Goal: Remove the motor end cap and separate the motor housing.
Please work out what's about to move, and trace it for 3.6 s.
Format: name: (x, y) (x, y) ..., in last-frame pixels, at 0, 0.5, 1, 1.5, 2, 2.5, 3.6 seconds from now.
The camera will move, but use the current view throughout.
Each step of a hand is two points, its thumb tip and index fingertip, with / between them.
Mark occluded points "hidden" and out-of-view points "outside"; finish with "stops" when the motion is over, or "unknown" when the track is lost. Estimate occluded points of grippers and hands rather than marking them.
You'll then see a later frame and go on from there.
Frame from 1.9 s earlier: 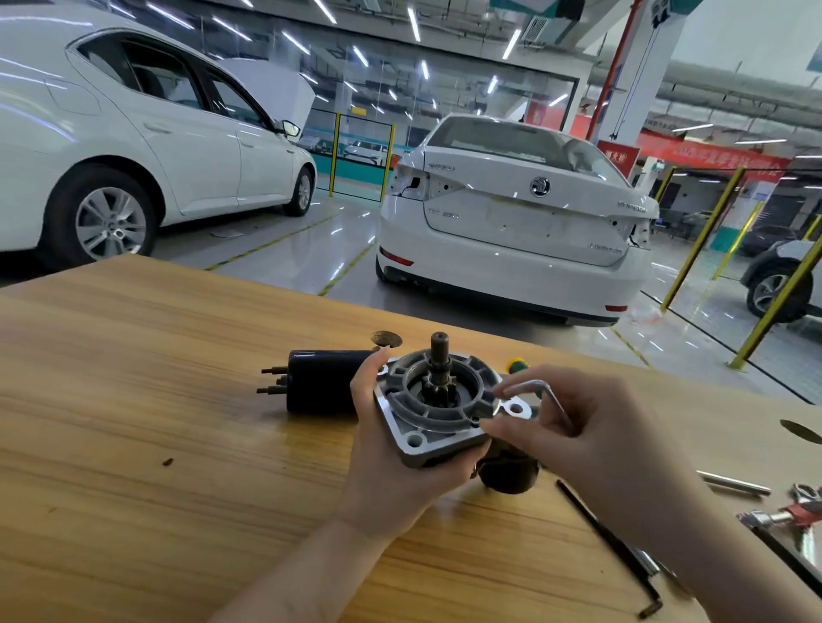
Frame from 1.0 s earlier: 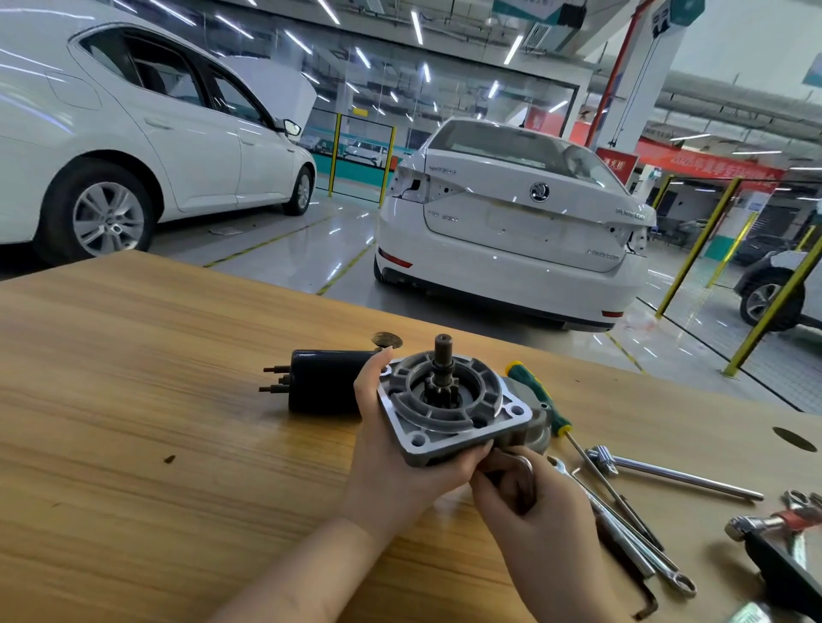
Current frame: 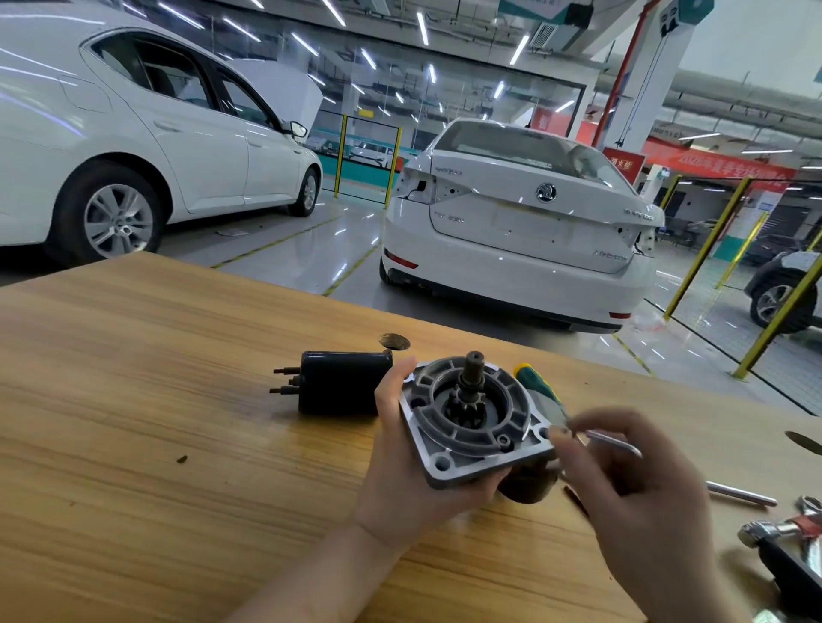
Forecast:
small silver hex key: (616, 443) (580, 469) (543, 476) (541, 474) (577, 501) (553, 422) hidden
right hand: (550, 446)/(553, 435) (519, 486)/(531, 473) (479, 487)/(486, 506) (480, 485)/(482, 491) (492, 506)/(511, 480) (479, 445)/(488, 441) (538, 424)/(550, 438)

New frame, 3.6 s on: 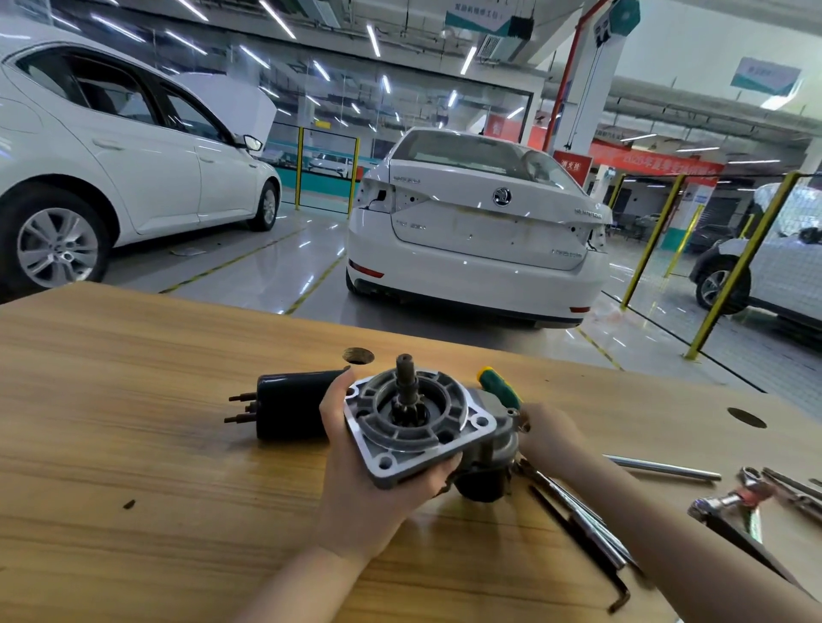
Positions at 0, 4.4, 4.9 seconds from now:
starter motor drive assembly with black solenoid: (443, 462) (466, 476) (471, 488)
grey cast metal end cap: (417, 424) (435, 422) (436, 433)
left hand: (453, 468)/(372, 369) (461, 476)/(430, 420) unknown
right hand: (502, 426)/(514, 438) (484, 322)/(443, 330) (459, 487)/(455, 410)

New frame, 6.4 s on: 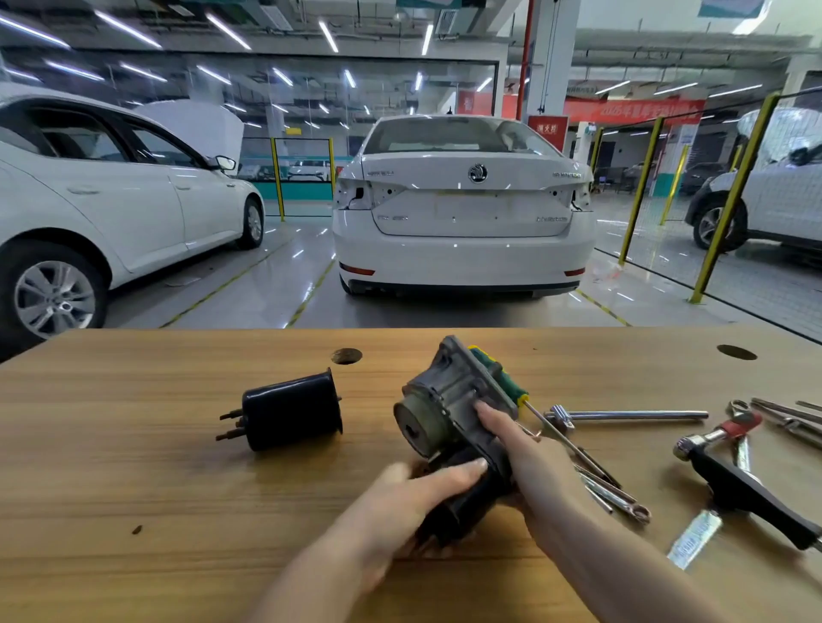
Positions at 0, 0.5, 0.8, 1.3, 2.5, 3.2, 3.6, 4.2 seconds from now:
starter motor drive assembly with black solenoid: (450, 469) (444, 487) (450, 486) (435, 493) (433, 470) (431, 469) (427, 493) (400, 462)
grey cast metal end cap: (465, 392) (457, 413) (464, 411) (473, 418) (386, 336) (364, 364) stops
left hand: (505, 480)/(477, 484) (481, 492)/(484, 489) (468, 448)/(454, 464) (395, 396)/(385, 407) (401, 404)/(406, 418) (392, 400)/(403, 422) (380, 409)/(401, 410) (342, 397)/(372, 399)
right hand: (467, 410)/(462, 431) (465, 425)/(457, 447) (473, 432)/(462, 472) (483, 422)/(471, 472) (396, 327)/(416, 346) (359, 382)/(387, 331) (502, 465)/(499, 442) (366, 512)/(392, 485)

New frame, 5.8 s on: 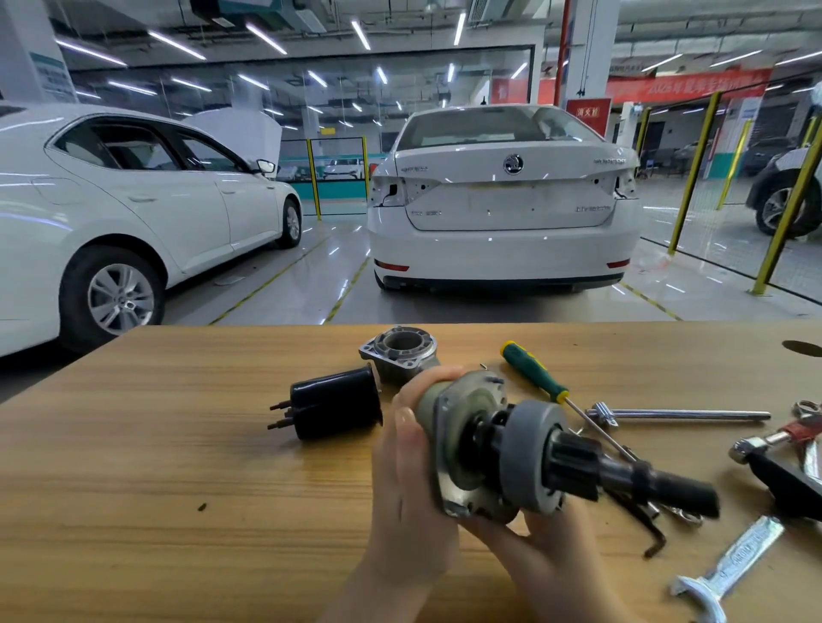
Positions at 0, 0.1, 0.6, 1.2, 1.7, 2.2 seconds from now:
starter motor drive assembly with black solenoid: (501, 456) (483, 444) (479, 434) (522, 427) (573, 424) (550, 428)
left hand: (416, 386)/(471, 361) (405, 378)/(463, 378) (393, 392)/(441, 383) (453, 379)/(488, 384) (525, 462)/(546, 389) (473, 397)/(500, 408)
right hand: (431, 522)/(466, 477) (442, 541)/(467, 460) (487, 477)/(498, 447) (562, 407)/(514, 414) (654, 448)/(540, 407) (601, 420)/(525, 401)

